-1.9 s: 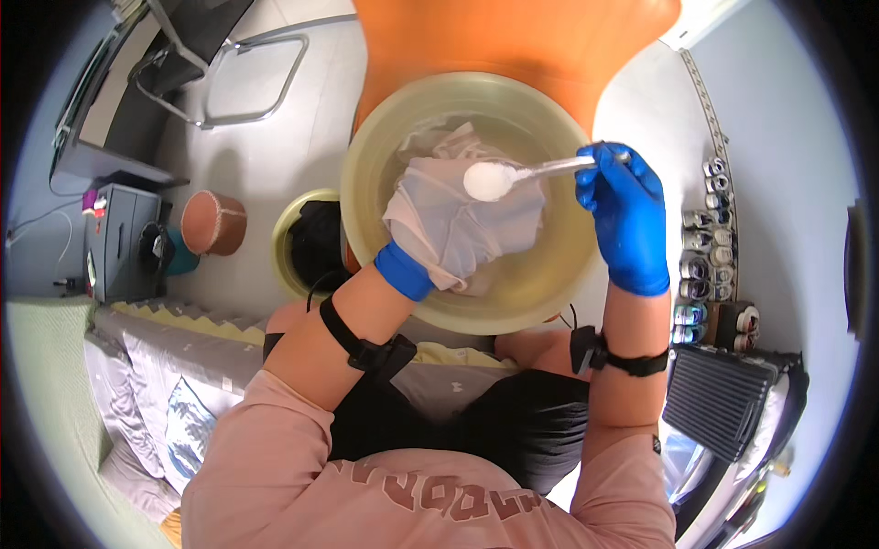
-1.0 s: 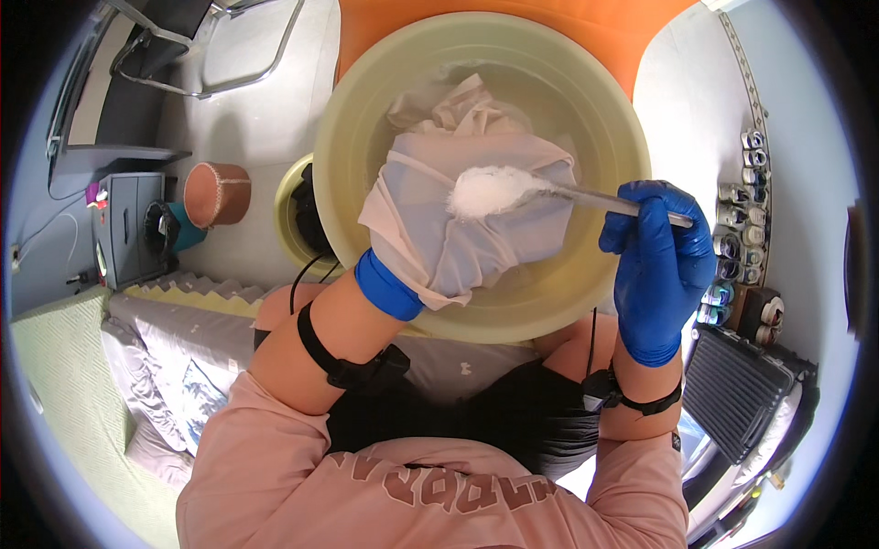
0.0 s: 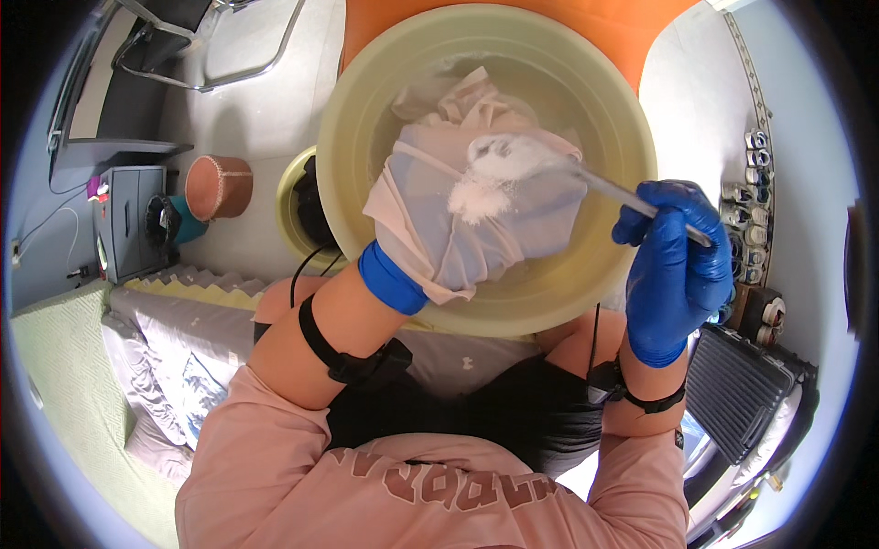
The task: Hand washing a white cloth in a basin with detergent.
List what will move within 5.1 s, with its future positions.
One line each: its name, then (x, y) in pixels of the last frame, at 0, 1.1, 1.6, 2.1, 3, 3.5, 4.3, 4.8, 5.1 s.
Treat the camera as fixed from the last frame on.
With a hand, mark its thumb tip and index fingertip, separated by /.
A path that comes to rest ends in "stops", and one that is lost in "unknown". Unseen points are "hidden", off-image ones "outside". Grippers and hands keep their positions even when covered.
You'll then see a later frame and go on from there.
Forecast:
white cloth: (472, 189) (494, 202) (516, 187) (500, 179) (430, 174) (436, 171) (431, 170) (422, 176) (431, 174)
metal spoon: (588, 178) (827, 261) (654, 246) (675, 251) hidden hidden hidden hidden hidden
left hand: (511, 190)/(515, 149) (526, 191)/(530, 142) (489, 175)/(502, 147) (504, 147)/(533, 129) (414, 148)/(443, 137) (418, 141)/(442, 127) (437, 149)/(469, 115) (421, 135)/(476, 108) (437, 140)/(487, 117)
right hand: (664, 215)/(654, 196) (791, 179)/(784, 164) (638, 239)/(633, 236) (687, 208)/(681, 203) (550, 166)/(540, 184) (523, 188)/(522, 207) (515, 145)/(498, 167) (406, 133)/(417, 170) (395, 148)/(410, 189)

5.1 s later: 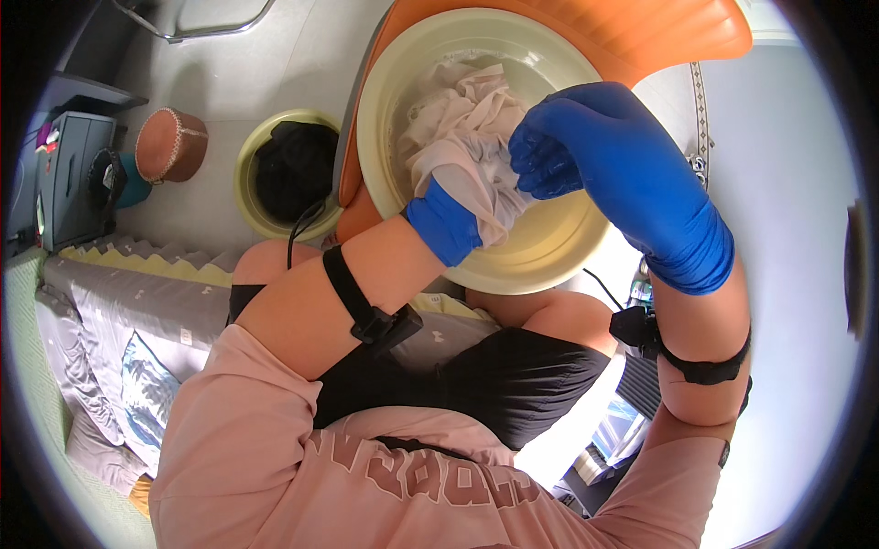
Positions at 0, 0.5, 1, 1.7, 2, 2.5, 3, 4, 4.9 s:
white cloth: (467, 145) (470, 146) (479, 147) (504, 149) (497, 151) (499, 157) (510, 160) stops
left hand: (481, 117)/(526, 108) (475, 109)/(528, 104) (476, 105)/(528, 105) (501, 130)/(527, 129) (491, 122)/(523, 118) (499, 131)/(533, 122) (506, 128)/(552, 129) (542, 154)/(552, 136) (542, 125)/(575, 127)
right hand: (542, 112)/(525, 146) (556, 127)/(544, 132) (641, 174)/(588, 141) (631, 160)/(598, 135) (625, 159)/(591, 135) (623, 160)/(588, 136) (596, 157)/(576, 134) (592, 166)/(570, 175) (602, 143)/(598, 142)

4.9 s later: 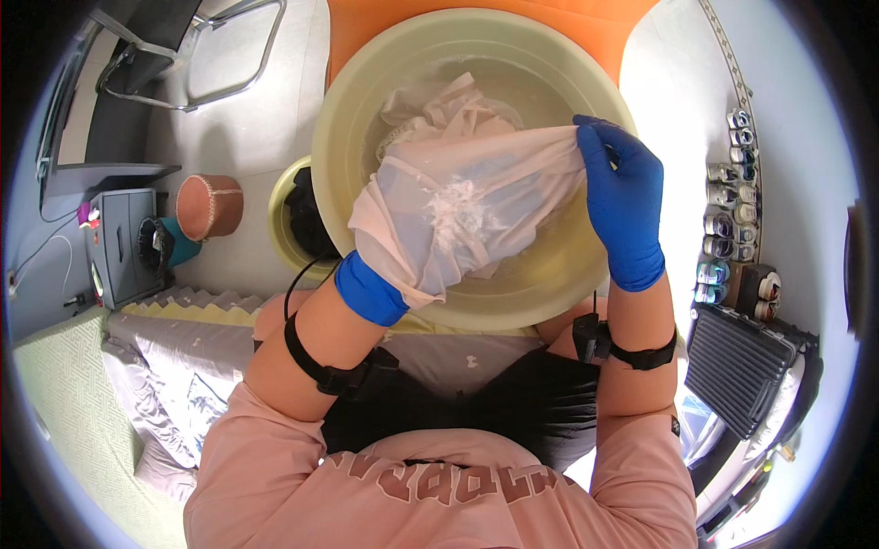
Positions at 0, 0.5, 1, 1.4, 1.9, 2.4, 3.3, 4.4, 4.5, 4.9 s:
white cloth: (459, 189) (444, 186) (451, 186) (429, 184) (429, 185) (436, 174) (429, 171) (434, 172) (441, 170) (446, 179)
left hand: (454, 146)/(513, 129) (485, 186)/(501, 160) (465, 175)/(476, 148) (439, 160)/(468, 135) (445, 168)/(460, 143) (426, 168)/(456, 157) (394, 174)/(437, 143) (401, 171)/(446, 144) (421, 150)/(452, 133) (428, 157)/(460, 138)
right hand: (580, 131)/(580, 129) (492, 211)/(498, 200) (563, 144)/(549, 161) (488, 219)/(490, 184) (448, 236)/(445, 182) (434, 257)/(436, 202) (433, 232)/(436, 172) (435, 241)/(436, 181) (449, 230)/(446, 169) (461, 207)/(458, 158)

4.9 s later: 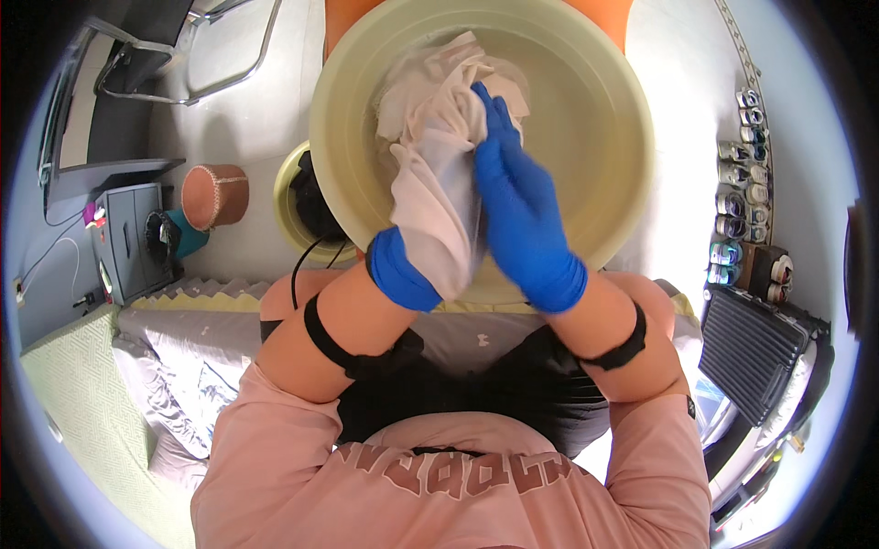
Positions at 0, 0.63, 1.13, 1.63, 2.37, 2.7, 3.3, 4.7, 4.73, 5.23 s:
white cloth: (442, 145) (421, 135) (431, 137) (436, 128) (452, 131) (454, 145) (420, 142) (400, 151) (398, 151) (432, 141)
left hand: (422, 126)/(456, 106) (384, 133)/(439, 108) (427, 112)/(456, 98) (411, 126)/(439, 114) (398, 118)/(420, 94) (471, 133)/(470, 113) (460, 143)/(463, 106) (428, 153)/(429, 98) (424, 152)/(425, 101) (449, 144)/(457, 101)
right hand: (457, 171)/(453, 122) (433, 194)/(442, 139) (460, 152)/(458, 112) (435, 199)/(439, 138) (448, 189)/(452, 135) (568, 96)/(543, 90) (506, 170)/(491, 151) (513, 119)/(511, 132) (504, 128)/(500, 144) (549, 81)/(534, 107)

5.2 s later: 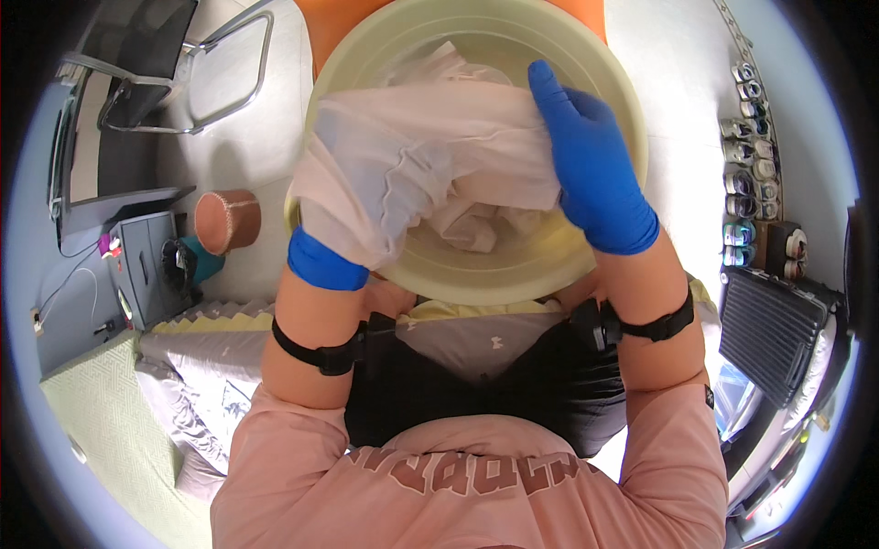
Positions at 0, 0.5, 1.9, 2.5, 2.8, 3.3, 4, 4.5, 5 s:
white cloth: (423, 151) (435, 133) (428, 147) (434, 136) (433, 139) (435, 145) (425, 139) (435, 133) (445, 149)
left hand: (438, 153)/(442, 111) (412, 129)/(449, 103) (466, 145)/(471, 98) (436, 149)/(461, 112) (438, 147)/(453, 105) (421, 149)/(435, 109) (452, 150)/(444, 93) (410, 144)/(453, 100) (378, 128)/(412, 90)
right hand: (529, 80)/(520, 108) (425, 171)/(437, 192) (445, 135)/(455, 153) (433, 179)/(443, 195) (428, 171)/(449, 189) (430, 174)/(450, 197) (447, 140)/(460, 162) (442, 158)/(450, 185) (556, 55)/(544, 64)

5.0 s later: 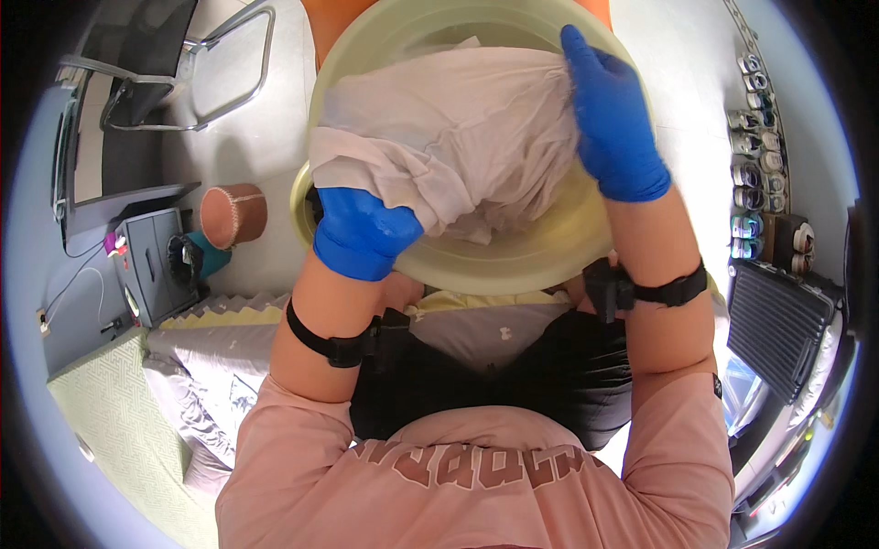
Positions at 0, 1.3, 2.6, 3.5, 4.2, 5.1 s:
white cloth: (448, 137) (442, 141) (453, 143) (444, 145) (445, 150) (450, 114)
left hand: (379, 117)/(413, 79) (374, 113)/(429, 85) (386, 110)/(457, 84) (380, 123)/(435, 105) (467, 186)/(466, 127) (435, 132)/(433, 93)
right hand: (559, 41)/(547, 50) (517, 109)/(508, 122) (557, 91)/(561, 92) (501, 95)/(504, 96) (572, 40)/(583, 39) (441, 188)/(448, 175)

